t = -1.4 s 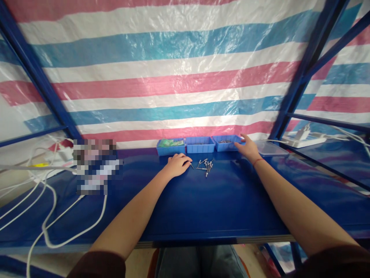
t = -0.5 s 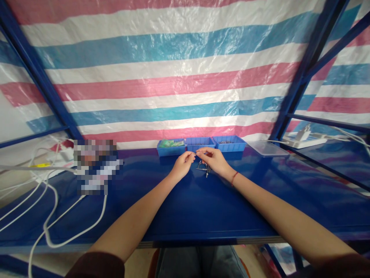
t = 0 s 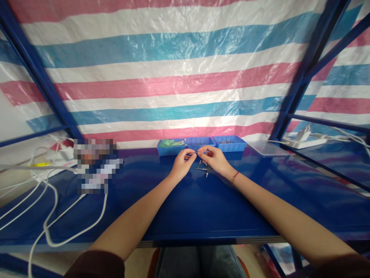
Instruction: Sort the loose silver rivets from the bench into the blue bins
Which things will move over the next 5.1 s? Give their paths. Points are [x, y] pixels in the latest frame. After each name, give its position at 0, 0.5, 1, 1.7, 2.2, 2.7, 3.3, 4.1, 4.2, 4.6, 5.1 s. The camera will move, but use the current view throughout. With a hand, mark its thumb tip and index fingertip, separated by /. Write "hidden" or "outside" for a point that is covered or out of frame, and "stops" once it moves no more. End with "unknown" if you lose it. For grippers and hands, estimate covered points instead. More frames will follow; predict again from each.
silver rivet: [197, 154] [203, 144] [233, 142] hidden hidden hidden hidden hidden hidden hidden hidden
silver rivet: hidden hidden hidden [199, 162] [195, 154] [198, 153] [197, 151] [220, 143] [228, 140] hidden hidden
silver rivet: hidden hidden hidden hidden hidden hidden hidden hidden hidden [206, 175] [197, 157]
left hand: [195, 155]/[195, 153] [197, 157]/[196, 154] [207, 175]/[206, 172] [198, 165]/[200, 167] [194, 153]/[195, 155] [198, 156]/[199, 158] [197, 154]/[197, 154] [208, 168]/[203, 171] [212, 176]/[206, 175] [203, 173]/[201, 176] [195, 155]/[195, 160]
right hand: [197, 153]/[198, 153] [207, 147]/[207, 151] [233, 142]/[233, 141] [204, 158]/[199, 155] [196, 158]/[197, 160] [197, 154]/[198, 155] [199, 153]/[197, 151] [222, 139]/[223, 145] [229, 137]/[230, 143] [223, 140]/[225, 145] [198, 158]/[198, 159]

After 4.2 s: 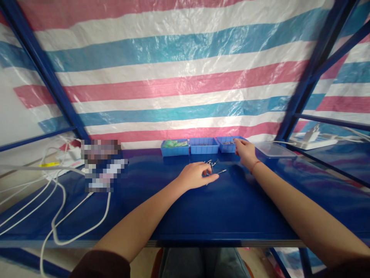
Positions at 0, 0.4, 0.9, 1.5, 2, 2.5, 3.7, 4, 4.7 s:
silver rivet: hidden [210, 176] [201, 158] [201, 155] [202, 154] [204, 158] [201, 161] [200, 158] [202, 153]
left hand: [217, 177]/[210, 176] [208, 174]/[205, 176] [199, 156]/[199, 160] [203, 158]/[204, 159] [202, 157]/[201, 156] [202, 157]/[201, 156] [199, 159]/[201, 161] [200, 158]/[199, 153] [200, 155]/[200, 155]
right hand: [233, 138]/[234, 144] [227, 140]/[229, 145] [202, 158]/[202, 159] [203, 154]/[203, 157] [205, 154]/[204, 156] [205, 158]/[203, 162] [202, 162]/[202, 165] [201, 162]/[202, 165] [204, 155]/[203, 155]

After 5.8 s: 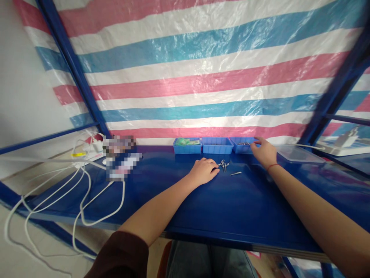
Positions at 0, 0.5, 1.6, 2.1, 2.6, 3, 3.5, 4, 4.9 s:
silver rivet: hidden [215, 158] [215, 155] [216, 152] [228, 143] [251, 144] hidden hidden hidden
silver rivet: hidden hidden hidden hidden hidden hidden hidden [222, 167] [218, 157]
left hand: [219, 170]/[219, 170] [211, 160]/[215, 159] [214, 154]/[214, 154] [212, 154]/[213, 154] [216, 158]/[216, 148] [226, 176]/[229, 173] [224, 172]/[229, 166] [218, 169]/[222, 171] [216, 155]/[222, 152]
right hand: [253, 144]/[254, 138] [218, 159]/[215, 158] [214, 158]/[212, 160] [218, 152]/[218, 152] [231, 143]/[229, 145] [253, 143]/[253, 143] [236, 145]/[233, 143] [226, 151]/[221, 150] [215, 161]/[213, 160]

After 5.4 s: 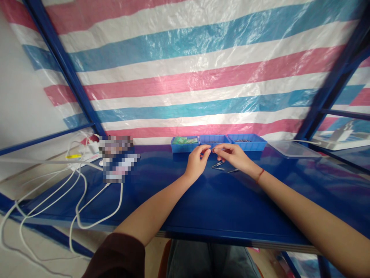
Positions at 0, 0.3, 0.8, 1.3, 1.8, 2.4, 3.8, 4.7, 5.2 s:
silver rivet: [212, 151] [213, 150] [212, 151] [211, 152] [214, 151] [248, 141] hidden hidden hidden
silver rivet: hidden hidden hidden hidden hidden hidden [213, 153] [213, 150] [243, 136]
left hand: [210, 151]/[211, 148] [211, 153]/[213, 152] [214, 155]/[216, 156] [214, 154]/[214, 156] [214, 155]/[213, 153] [219, 170]/[220, 171] [213, 153]/[212, 153] [211, 151]/[211, 152] [222, 168]/[224, 159]
right hand: [214, 152]/[213, 153] [214, 151]/[212, 151] [213, 152]/[211, 151] [214, 152]/[209, 152] [218, 149]/[214, 152] [251, 140]/[251, 139] [213, 157]/[213, 162] [217, 151]/[216, 152] [244, 138]/[243, 138]

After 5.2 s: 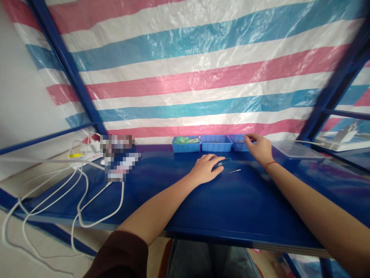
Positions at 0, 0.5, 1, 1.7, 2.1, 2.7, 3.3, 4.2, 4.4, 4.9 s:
silver rivet: hidden hidden [218, 163] [214, 152] [214, 152] [214, 151] [247, 141] hidden hidden hidden
silver rivet: hidden hidden hidden [214, 167] [214, 167] [214, 167] [213, 161] [212, 152] stops
left hand: [223, 168]/[225, 159] [218, 167]/[223, 170] [215, 163]/[220, 164] [212, 155]/[214, 153] [214, 155]/[216, 156] [214, 153]/[213, 153] [217, 165]/[217, 160] [212, 153]/[211, 153] stops
right hand: [246, 138]/[244, 139] [251, 140]/[250, 138] [225, 148]/[221, 149] [216, 150]/[215, 152] [215, 151]/[213, 154] [217, 152]/[215, 153] [249, 139]/[250, 141] [214, 154]/[212, 154] [214, 154]/[212, 155] [211, 155]/[212, 158]

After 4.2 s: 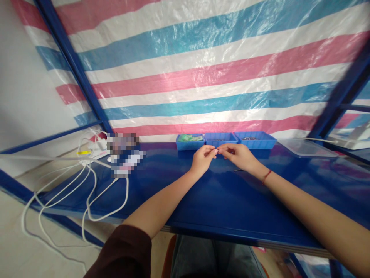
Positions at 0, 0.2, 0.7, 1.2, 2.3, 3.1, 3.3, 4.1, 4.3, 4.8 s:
silver rivet: [238, 170] [238, 170] [238, 170] [238, 170] [239, 167] [222, 160] [220, 159] [219, 152] [220, 148] [251, 137]
left hand: [217, 150]/[216, 150] [216, 148]/[215, 148] [215, 148]/[216, 148] [217, 149]/[218, 147] [237, 172]/[239, 173] [219, 161]/[223, 162] [217, 157]/[221, 158] [217, 151]/[218, 152] [218, 152]/[218, 153] [226, 167]/[229, 161]
right hand: [219, 152]/[216, 152] [218, 152]/[217, 153] [216, 152]/[217, 156] [222, 146]/[223, 146] [247, 139]/[246, 135] [224, 166]/[222, 167] [220, 163]/[218, 165] [219, 154]/[219, 155] [220, 149]/[220, 149] [254, 134]/[252, 133]

